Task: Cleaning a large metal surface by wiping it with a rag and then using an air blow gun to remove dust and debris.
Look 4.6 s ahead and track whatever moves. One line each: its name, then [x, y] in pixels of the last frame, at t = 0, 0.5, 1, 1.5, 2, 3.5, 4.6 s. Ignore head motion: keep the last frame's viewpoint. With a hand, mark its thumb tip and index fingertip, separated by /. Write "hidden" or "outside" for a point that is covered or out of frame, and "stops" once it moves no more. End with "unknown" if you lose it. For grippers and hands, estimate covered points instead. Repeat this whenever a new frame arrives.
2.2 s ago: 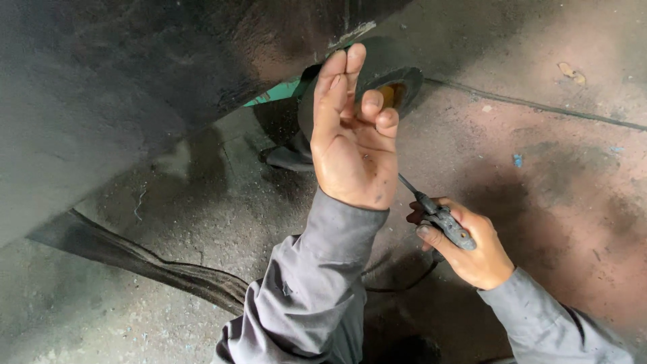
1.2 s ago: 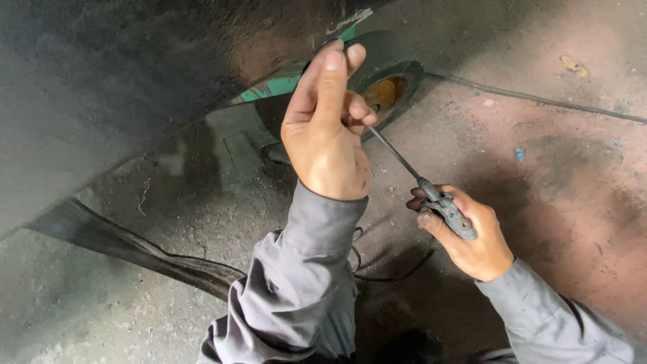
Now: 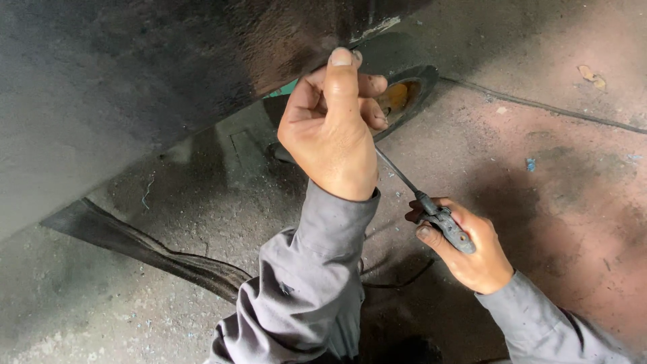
left hand: [341, 58]/[358, 70] [339, 72]/[356, 70] [337, 68]/[357, 58] [390, 68]/[404, 78] [349, 67]/[365, 72] [349, 66]/[360, 70] [326, 108]/[331, 62]

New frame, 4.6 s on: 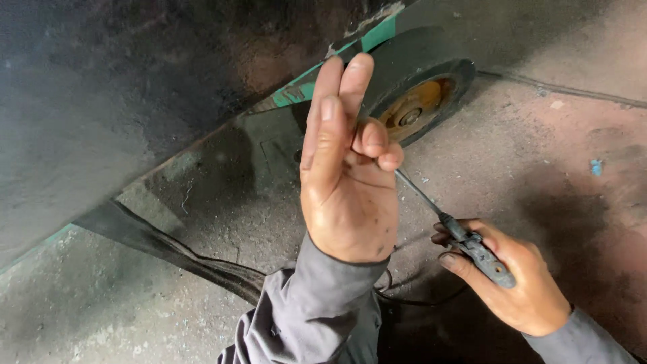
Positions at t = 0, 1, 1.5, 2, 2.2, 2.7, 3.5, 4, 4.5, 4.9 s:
grey air blow gun with long nozzle: [464, 238] [459, 235] [457, 236] [453, 241] [452, 240] [456, 235] [456, 238] [451, 237] [447, 240] [445, 241]
left hand: [322, 113]/[330, 62] [300, 91]/[308, 119] [346, 95]/[355, 54] [347, 91]/[360, 70] [384, 98]/[402, 91] [343, 64]/[364, 52] [348, 109]/[342, 64] [359, 114]/[379, 91] [351, 116]/[330, 76] [360, 114]/[334, 69]
right hand: [448, 260]/[445, 235] [445, 259]/[449, 232] [441, 260]/[442, 236] [440, 265]/[442, 238] [438, 261]/[440, 234] [441, 260]/[441, 236] [443, 263]/[441, 238] [439, 262]/[442, 236] [434, 266]/[436, 239] [433, 267]/[435, 241]

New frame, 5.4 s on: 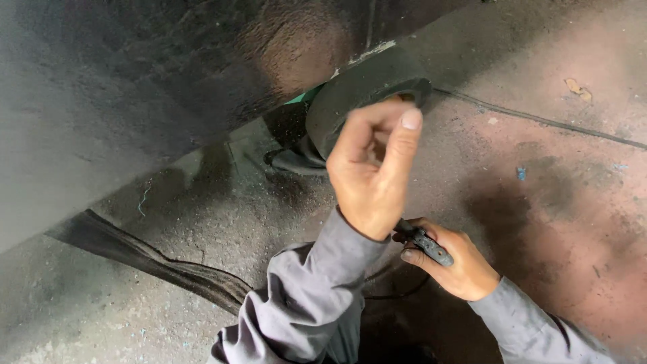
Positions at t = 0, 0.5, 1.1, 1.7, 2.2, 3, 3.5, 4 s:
grey air blow gun with long nozzle: [413, 235] [467, 218] [367, 222] [350, 207] [428, 196] [442, 210] [423, 219] [422, 207]
left hand: [408, 123]/[407, 112] [349, 109]/[346, 100] [354, 125]/[353, 94] [356, 121]/[350, 88] [409, 144]/[418, 119] [385, 73]/[400, 74] [327, 80]/[351, 87] [353, 75]/[377, 76]
right hand: [405, 256]/[404, 234] [439, 239]/[445, 203] [347, 236]/[378, 186] [349, 222]/[359, 182] [404, 208]/[447, 161] [416, 239]/[451, 178] [406, 249]/[424, 191] [404, 239]/[423, 188]

